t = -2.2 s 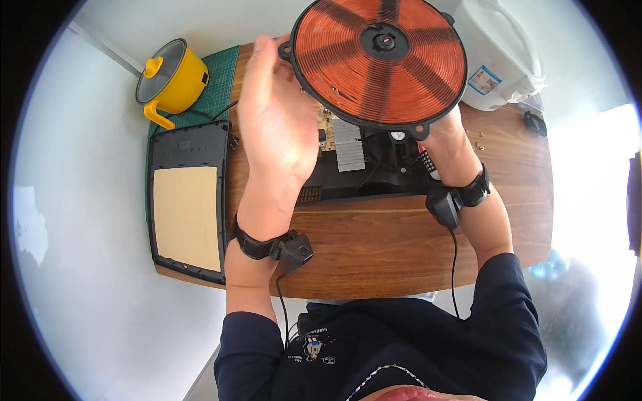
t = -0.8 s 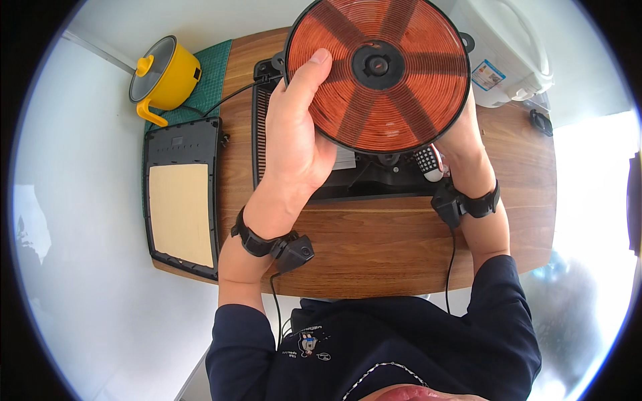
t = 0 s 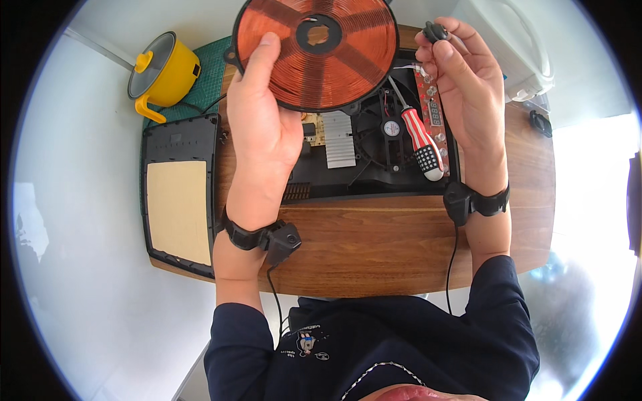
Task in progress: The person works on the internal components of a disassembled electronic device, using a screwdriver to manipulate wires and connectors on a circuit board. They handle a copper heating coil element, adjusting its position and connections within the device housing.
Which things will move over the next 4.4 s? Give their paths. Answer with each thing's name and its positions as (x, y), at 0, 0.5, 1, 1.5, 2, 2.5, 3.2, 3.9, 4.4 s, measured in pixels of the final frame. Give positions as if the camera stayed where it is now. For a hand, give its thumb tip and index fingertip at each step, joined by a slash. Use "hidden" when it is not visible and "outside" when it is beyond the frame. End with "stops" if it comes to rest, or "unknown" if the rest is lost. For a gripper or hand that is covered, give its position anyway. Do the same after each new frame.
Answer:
round copper induction coil: (317, 38) (346, 60) (363, 65) (356, 63) (351, 64) (351, 65) (346, 51) (348, 48) (343, 45)
black temperature sensor with red wires: (434, 33) (445, 49) (392, 53) (362, 58) (362, 59) (364, 62) (357, 45) (362, 46) (352, 41)
left hand: (264, 40)/(272, 26) (308, 52)/(316, 40) (321, 55)/(332, 43) (313, 52)/(324, 39) (318, 52)/(327, 42) (321, 48)/(328, 37) (319, 46)/(318, 32) (310, 56)/(314, 32) (301, 42)/(308, 15)
right hand: (446, 47)/(435, 21) outside outside (373, 71)/(369, 48) (373, 71)/(367, 49) (371, 68)/(366, 50) (369, 58)/(379, 36) (374, 52)/(380, 27) (370, 53)/(375, 27)

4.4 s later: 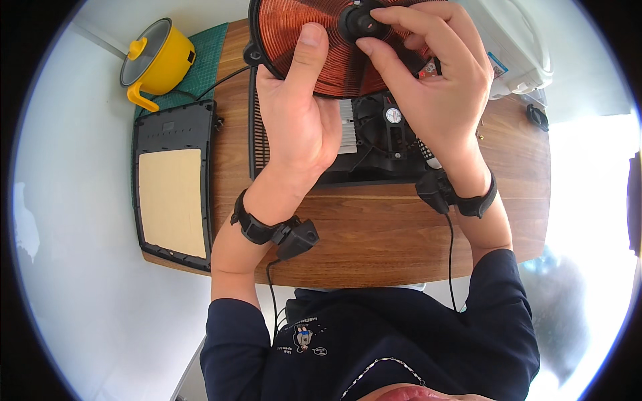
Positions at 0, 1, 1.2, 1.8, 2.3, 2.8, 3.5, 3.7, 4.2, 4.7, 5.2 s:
round copper induction coil: (353, 26) (338, 26) (343, 25) (381, 19) outside outside (341, 3) (346, 5) (357, 8) (361, 11) (367, 15)
black temperature sensor with red wires: (363, 23) (340, 19) (345, 19) (378, 8) outside outside outside outside (370, 3) (376, 9) (382, 12)
left hand: (311, 20)/outside (286, 18)/outside (288, 25)/(297, 5) (319, 42)/outside (261, 17)/outside (275, 17)/outside (308, 20)/(322, 2) (314, 26)/(330, 4) (328, 30)/(341, 14) (323, 34)/(335, 9) (327, 36)/(335, 9)
right hand: (380, 36)/(388, 10) (452, 14)/outside (443, 28)/(412, 13) (443, 16)/(408, 9) outside (404, 6)/(411, 3) (383, 10)/outside (384, 5)/outside (392, 10)/(400, 1) (401, 18)/(409, 11) (408, 20)/(417, 14)

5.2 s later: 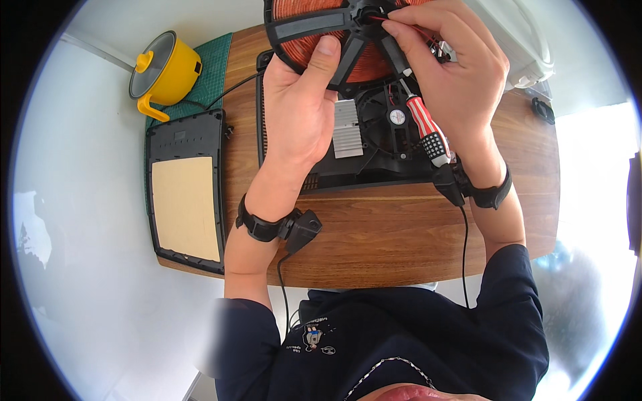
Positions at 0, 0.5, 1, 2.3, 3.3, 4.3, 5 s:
round copper induction coil: (361, 20) (364, 22) (369, 25) (374, 32) (379, 41) (367, 43) (368, 37)
black temperature sensor with red wires: (374, 16) (376, 20) (381, 19) (384, 29) (389, 38) (376, 43) (378, 38)
left hand: (324, 43)/(330, 16) (328, 45)/(340, 22) (334, 47)/(343, 24) (340, 54)/(345, 31) (346, 51)/(355, 35) (332, 50)/(340, 33) (331, 47)/(328, 28)
right hand: (400, 22)/(408, 15) (398, 23)/(406, 17) (405, 19)/(414, 13) (400, 33)/(402, 24) (412, 27)/(412, 26) (392, 44)/(398, 34) (397, 43)/(403, 33)

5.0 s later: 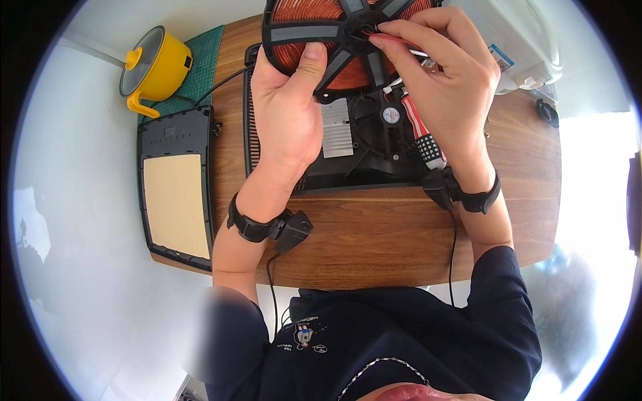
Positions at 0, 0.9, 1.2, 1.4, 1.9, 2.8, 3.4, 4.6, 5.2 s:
round copper induction coil: (357, 30) (369, 33) (365, 32) (369, 36) (355, 32) (369, 38) (365, 39) (363, 37) (368, 40)
black temperature sensor with red wires: (368, 32) (376, 36) (374, 34) (379, 37) (366, 33) (378, 41) (375, 39) (370, 35) (376, 41)
left hand: (314, 42)/(312, 21) (333, 48)/(328, 26) (327, 46)/(323, 27) (336, 48)/(331, 28) (320, 43)/(314, 27) (332, 54)/(326, 27) (321, 50)/(327, 28) (318, 51)/(322, 25) (322, 57)/(324, 31)
right hand: (389, 37)/(396, 26) (389, 39)/(391, 32) (381, 37)/(388, 34) (387, 39)/(394, 37) (378, 40)/(385, 28) (395, 45)/(397, 37) (393, 45)/(404, 39) (384, 48)/(388, 38) (393, 49)/(398, 44)

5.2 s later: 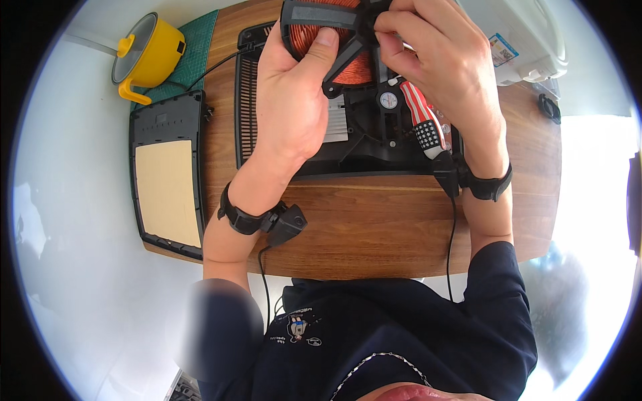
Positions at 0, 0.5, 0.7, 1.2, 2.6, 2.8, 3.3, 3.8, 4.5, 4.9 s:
round copper induction coil: (367, 20) (363, 18) (356, 15) (364, 19) (362, 17) (362, 18) (365, 22) (351, 12) (354, 14) (357, 17)
left hand: (317, 36)/(321, 10) (328, 28)/(321, 0) (318, 26)/outside (321, 37)/(316, 7) (316, 36)/(309, 8) (321, 38)/(310, 7) (343, 44)/(334, 25) (307, 34)/(300, 5) (298, 32)/outside (298, 35)/(298, 2)
right hand: (394, 29)/(399, 24) (390, 23)/(395, 16) (384, 25)/(387, 12) (395, 18)/(397, 12) (386, 27)/(387, 15) (386, 25)/(391, 18) (385, 26)/(390, 22) (387, 33)/(390, 19) (395, 23)/(400, 9) (385, 25)/(390, 15)

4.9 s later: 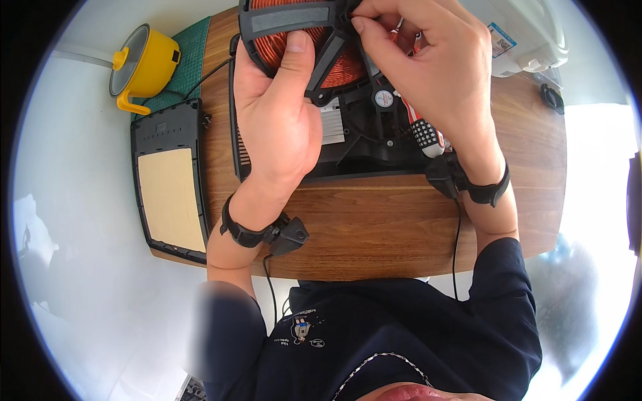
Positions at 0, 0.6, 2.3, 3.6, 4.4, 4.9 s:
round copper induction coil: (341, 16) (337, 16) (348, 24) (330, 15) (355, 12) outside
black temperature sensor with red wires: (352, 14) (352, 9) (360, 20) (350, 12) (356, 0) outside
left hand: (282, 40)/(280, 7) (277, 36)/(280, 2) (293, 42)/(293, 6) (287, 32)/(283, 13) (302, 77)/(370, 35) (260, 19)/outside
right hand: (371, 23)/(375, 11) (384, 18)/(387, 3) (375, 24)/(385, 19) (392, 7)/outside outside outside

